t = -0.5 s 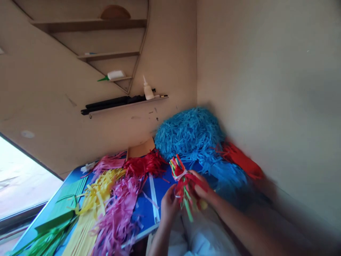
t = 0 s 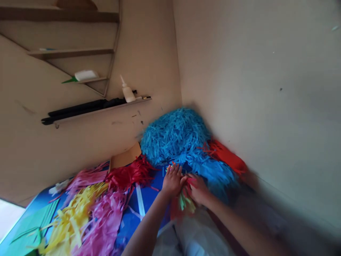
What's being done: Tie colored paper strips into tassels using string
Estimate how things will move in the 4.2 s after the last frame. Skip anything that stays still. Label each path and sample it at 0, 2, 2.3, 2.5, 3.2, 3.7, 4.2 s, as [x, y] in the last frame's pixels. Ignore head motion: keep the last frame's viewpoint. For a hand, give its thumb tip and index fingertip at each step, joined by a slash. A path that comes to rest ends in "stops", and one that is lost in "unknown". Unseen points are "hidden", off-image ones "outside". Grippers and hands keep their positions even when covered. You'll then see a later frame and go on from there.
multicolored paper strip tassel: [184, 193] [187, 186] stops
white printed card: hidden [270, 207] [250, 216] [197, 226] [166, 226] [170, 234] outside
right hand: [187, 185]/[183, 178] [296, 206]/[289, 207] [286, 205]/[278, 202] [229, 217]/[223, 214] [181, 242]/[175, 235] [202, 230]/[194, 230] outside

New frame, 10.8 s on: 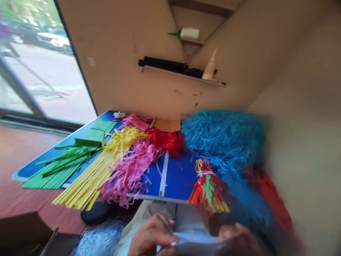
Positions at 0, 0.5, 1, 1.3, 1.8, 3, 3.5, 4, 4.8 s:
white printed card: [200, 247] [175, 212] [172, 189] [170, 189] [167, 189] [167, 183] [182, 174] [193, 226] [194, 213]

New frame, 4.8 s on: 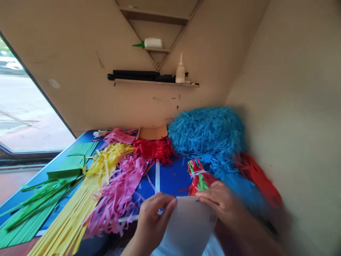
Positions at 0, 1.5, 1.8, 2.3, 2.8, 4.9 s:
white printed card: [188, 224] [181, 223] [181, 220] [171, 223] [179, 233] hidden
orange cardboard piece: [152, 133] [152, 133] [152, 133] [152, 133] [152, 133] [152, 146]
left hand: [172, 200]/[176, 206] [157, 204]/[157, 196] [159, 205]/[163, 204] [152, 213]/[157, 205] [173, 208]/[174, 210] unknown
right hand: [200, 199]/[195, 197] [199, 203]/[195, 208] [197, 201]/[191, 204] [182, 204]/[180, 216] [176, 213]/[174, 223] [155, 155]/[156, 159]

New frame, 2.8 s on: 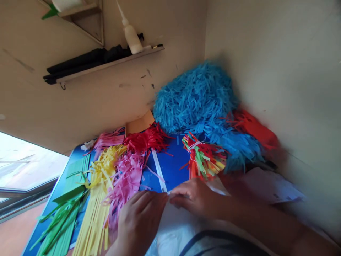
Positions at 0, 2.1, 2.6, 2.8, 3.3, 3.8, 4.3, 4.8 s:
white printed card: [176, 217] hidden hidden hidden outside [170, 249] [173, 255] [175, 255]
orange cardboard piece: [140, 124] [134, 142] [168, 208] [169, 223] [169, 224] [169, 218] [171, 221] [174, 224]
right hand: [169, 201]/[172, 208] [135, 152]/[141, 154] outside [162, 212]/[160, 210] [152, 228]/[154, 230] [157, 221]/[157, 223] [159, 220]/[153, 217] [162, 217]/[157, 218]

